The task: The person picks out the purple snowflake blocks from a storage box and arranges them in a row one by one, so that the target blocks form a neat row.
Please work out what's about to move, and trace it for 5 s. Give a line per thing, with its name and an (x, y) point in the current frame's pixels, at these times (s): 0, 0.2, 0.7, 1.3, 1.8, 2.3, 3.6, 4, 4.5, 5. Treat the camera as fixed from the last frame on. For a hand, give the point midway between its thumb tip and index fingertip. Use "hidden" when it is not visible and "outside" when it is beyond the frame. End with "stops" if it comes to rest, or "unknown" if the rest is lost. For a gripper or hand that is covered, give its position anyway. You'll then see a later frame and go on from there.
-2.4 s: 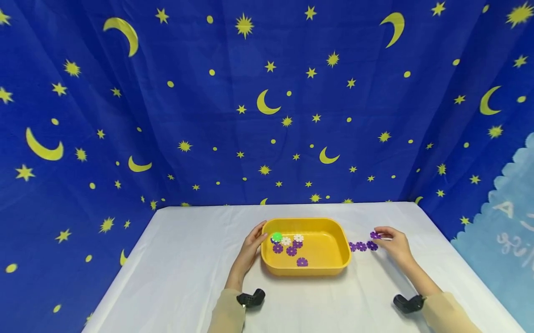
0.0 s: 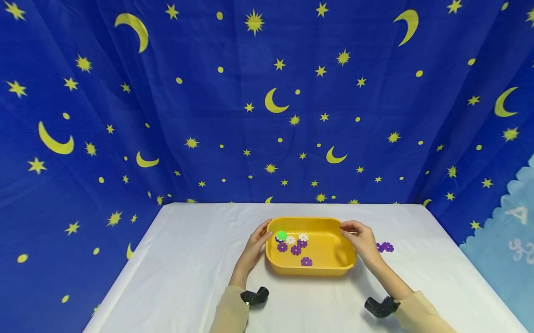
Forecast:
purple snowflake block: (296, 250) (296, 250) (296, 250) (296, 250) (296, 250) (295, 251) (319, 231) (334, 229) (353, 226) (376, 227)
right hand: (339, 228) (328, 229) (305, 237) (295, 245) (294, 250) (290, 251) (316, 231) (330, 230) (350, 226) (374, 227)

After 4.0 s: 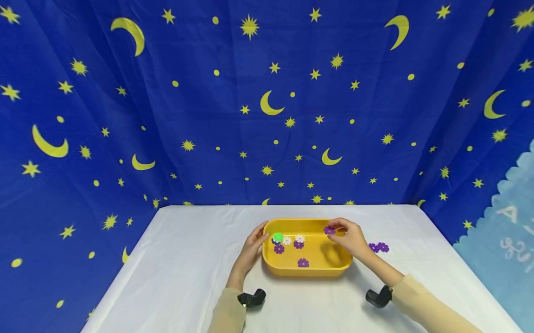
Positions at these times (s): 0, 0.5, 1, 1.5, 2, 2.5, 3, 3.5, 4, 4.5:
purple snowflake block: (330, 229) (348, 226) (371, 228) (383, 231) (390, 235) (391, 242) stops
right hand: (326, 230) (346, 227) (369, 227) (381, 230) (388, 234) (390, 242) (390, 243) (375, 230) (338, 225) (314, 236)

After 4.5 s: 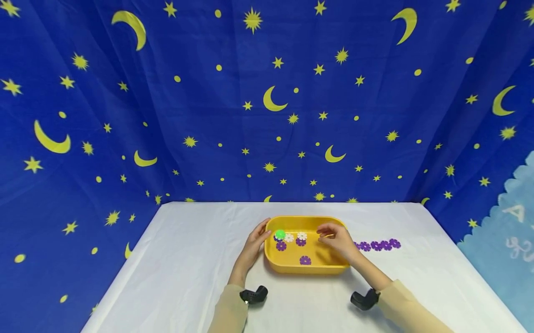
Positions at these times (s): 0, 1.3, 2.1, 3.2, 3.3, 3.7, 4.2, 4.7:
purple snowflake block: (305, 260) (305, 260) (308, 257) (351, 221) (359, 221) (389, 229) (408, 239) (407, 242)
right hand: (317, 234) (304, 260) (303, 260) (349, 220) (356, 221) (383, 228) (405, 240) (408, 240)

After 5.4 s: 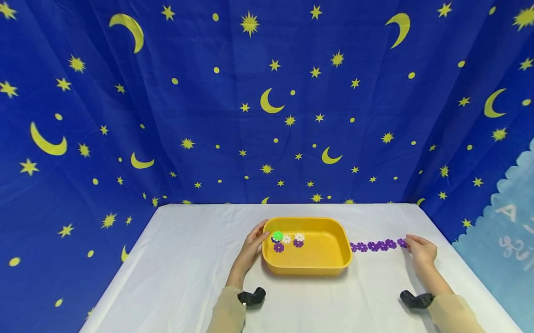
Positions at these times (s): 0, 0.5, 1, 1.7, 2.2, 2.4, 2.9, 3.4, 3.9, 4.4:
right hand: (405, 239) (381, 226) (347, 222) (310, 229) (284, 237) (280, 239) (275, 246) (273, 250) (272, 252) (272, 254)

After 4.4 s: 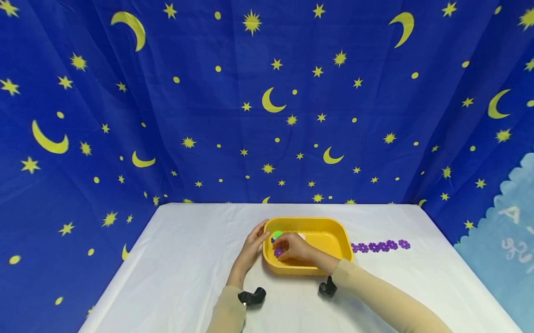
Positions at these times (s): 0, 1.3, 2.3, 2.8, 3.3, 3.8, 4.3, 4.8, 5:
purple snowflake block: (279, 253) (314, 232) (361, 223) (388, 225) (404, 230) (414, 237) (415, 240) stops
right hand: (273, 254) (310, 232) (358, 221) (385, 224) (402, 229) (413, 238) (414, 240) (406, 229) (395, 224)

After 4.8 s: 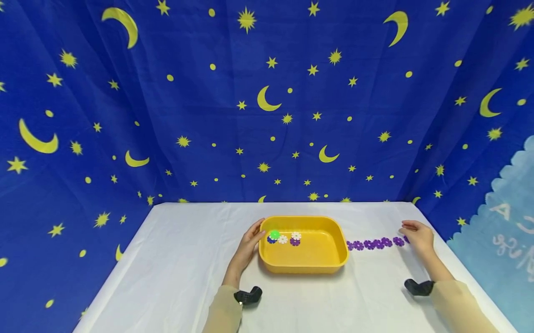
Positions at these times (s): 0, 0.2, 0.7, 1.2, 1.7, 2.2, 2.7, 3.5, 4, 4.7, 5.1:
purple snowflake block: (295, 241) (295, 241) (295, 241) (295, 241) (295, 241) (295, 241) (295, 242) (297, 242) (295, 240) (299, 238) (306, 233)
right hand: (400, 227) (390, 222) (363, 215) (337, 218) (315, 226) (297, 239) (294, 242) (295, 243) (290, 240) (292, 237) (300, 233)

